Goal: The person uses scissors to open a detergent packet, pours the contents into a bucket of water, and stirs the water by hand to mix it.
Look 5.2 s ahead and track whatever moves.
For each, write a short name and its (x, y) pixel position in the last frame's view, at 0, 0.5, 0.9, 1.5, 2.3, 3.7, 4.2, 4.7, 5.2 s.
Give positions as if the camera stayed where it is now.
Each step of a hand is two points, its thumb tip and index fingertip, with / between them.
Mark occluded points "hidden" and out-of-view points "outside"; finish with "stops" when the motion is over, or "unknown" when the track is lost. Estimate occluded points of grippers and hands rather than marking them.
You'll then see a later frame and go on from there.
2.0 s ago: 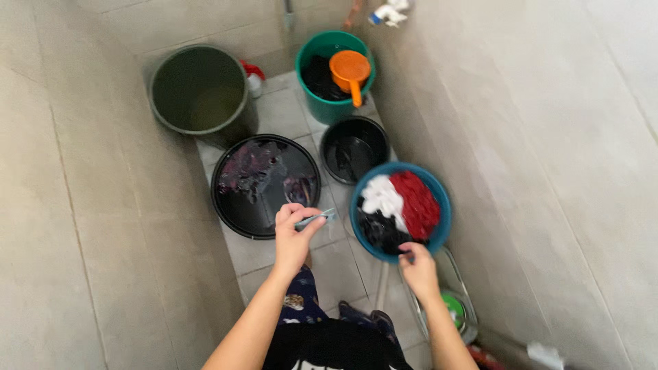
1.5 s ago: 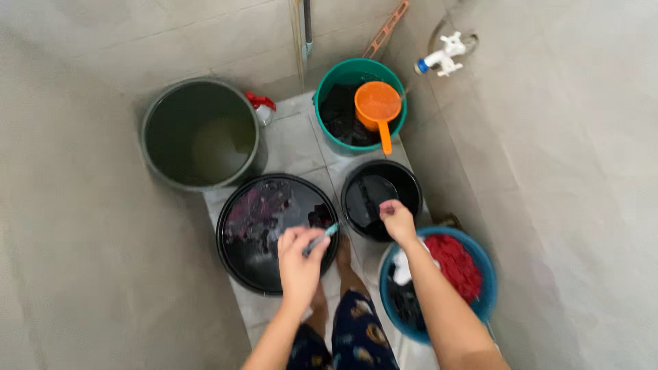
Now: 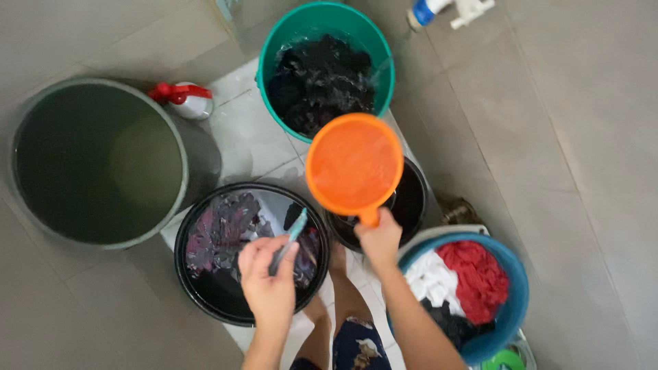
light blue detergent packet: (292, 234) (298, 273) (304, 279) (309, 257) (304, 215) (378, 217) (385, 198) (385, 177) (386, 158)
orange plastic water dipper: (354, 165) (347, 244) (341, 240) (365, 209) (362, 69) (337, 156) stops
left hand: (293, 248)/(286, 242) (298, 285)/(291, 280) (306, 292)/(299, 284) (310, 271)/(303, 265) (309, 227)/(303, 222) (331, 260)/(329, 253) (313, 250)/(314, 246) (351, 216)/(349, 209) (348, 215)/(346, 206)
right hand: (362, 223)/(370, 214) (351, 297)/(351, 284) (360, 294)/(361, 287) (384, 271)/(380, 264) (372, 130)/(395, 102) (379, 219)/(376, 218) (383, 207)/(389, 203) (386, 165)/(391, 159) (383, 165)/(388, 164)

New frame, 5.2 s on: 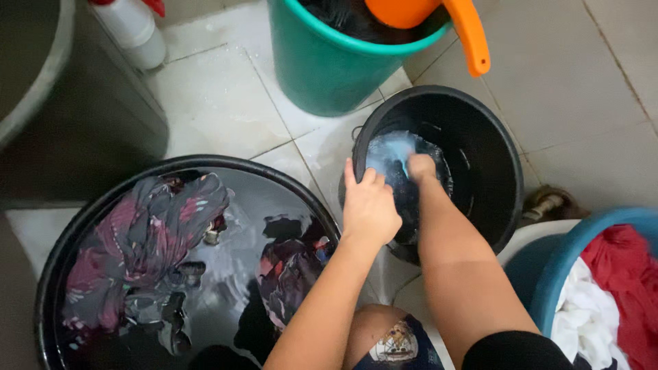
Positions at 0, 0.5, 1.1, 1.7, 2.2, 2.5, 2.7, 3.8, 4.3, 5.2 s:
light blue detergent packet: (405, 160) hidden hidden hidden hidden (383, 164) (397, 152) (393, 150) (391, 153) (387, 157)
right hand: (402, 169)/(407, 169) (390, 187)/(392, 183) (380, 197)/(384, 199) (379, 171)/(380, 171) (402, 204)/(402, 202) (388, 168)/(386, 162) (399, 144)/(395, 137) (401, 156)/(407, 143) (398, 171)/(400, 170) (388, 165)/(388, 162)

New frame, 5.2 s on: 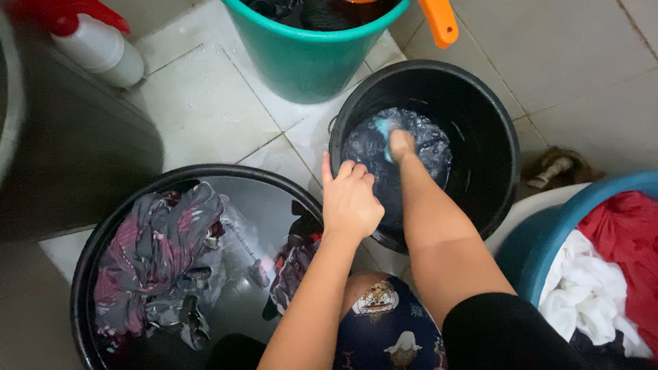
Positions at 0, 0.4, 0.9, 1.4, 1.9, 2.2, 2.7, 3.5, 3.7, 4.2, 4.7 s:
light blue detergent packet: (387, 134) (370, 138) (380, 140) (391, 143) (401, 146) (422, 105) (441, 109) hidden hidden hidden (391, 132)
right hand: (388, 142)/(388, 138) (370, 140)/(374, 138) (394, 182)/(397, 182) (389, 165)/(393, 162) (394, 147)/(403, 141) (421, 112)/(430, 103) (436, 122)/(433, 100) (399, 179)/(406, 177) (391, 155)/(398, 153) (384, 172)/(391, 170) (397, 132)/(401, 137)

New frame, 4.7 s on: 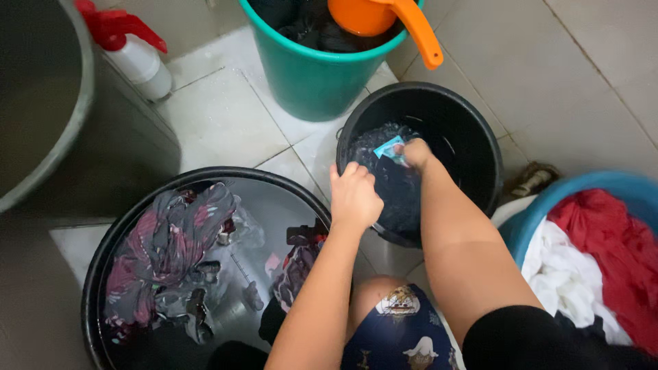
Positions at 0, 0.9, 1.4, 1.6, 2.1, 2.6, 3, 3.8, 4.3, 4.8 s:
light blue detergent packet: (391, 150) (385, 151) (381, 152) (399, 129) (413, 125) (410, 128) (415, 130) (418, 147) (411, 154) (430, 115)
left hand: (371, 192)/(370, 184) (374, 194)/(372, 182) (372, 193)/(371, 185) (385, 183)/(373, 175) (415, 147)/(403, 154) (392, 148)/(386, 153) (406, 151)/(389, 138) (411, 143)/(401, 142) (401, 154)/(389, 141) (392, 176)/(381, 124)
right hand: (396, 150)/(400, 155) (395, 182)/(397, 184) (382, 146)/(378, 140) (399, 124)/(395, 121) (421, 116)/(413, 111) (418, 111)/(415, 114) (410, 122)/(415, 117) (439, 135)/(427, 128) (442, 135)/(431, 126) (476, 115)/(463, 103)

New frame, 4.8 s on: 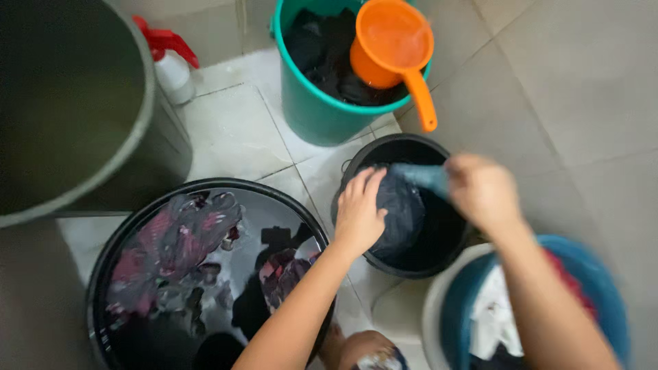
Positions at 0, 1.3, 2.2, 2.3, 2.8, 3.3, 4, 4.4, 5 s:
orange plastic water dipper: (392, 43) (392, 43) (392, 43) (392, 43) (392, 43) (392, 43) (384, 49) (407, 46) (403, 194)
right hand: (458, 177)/(449, 166) outside outside outside outside (435, 137)/(434, 131) (398, 112)/(402, 112) (408, 132)/(414, 131) (408, 299)/(412, 294)

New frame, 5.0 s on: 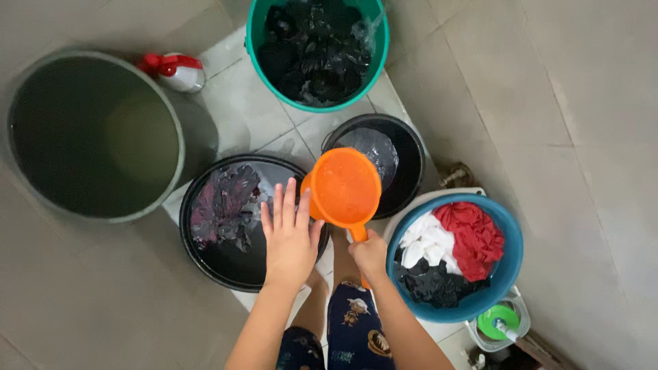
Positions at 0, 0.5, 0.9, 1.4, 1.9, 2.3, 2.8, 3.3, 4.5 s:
orange plastic water dipper: (343, 188) (333, 202) (354, 186) (327, 179) (363, 47) (363, 34) (356, 37) stops
left hand: (320, 222)/(305, 189) (325, 237)/(310, 205) (328, 230)/(312, 197) (325, 214)/(307, 182) (311, 194)/(294, 164) (316, 185)/(299, 157) (338, 216)/(321, 177) (320, 326)/(294, 284) outside
right hand: (355, 244)/(360, 240) (358, 261)/(357, 250) (380, 254)/(378, 248) (361, 234)/(357, 225) (368, 109)/(381, 95) (367, 92)/(395, 69) (384, 125)/(413, 88) (361, 264)/(392, 219) (273, 367)/(292, 314)

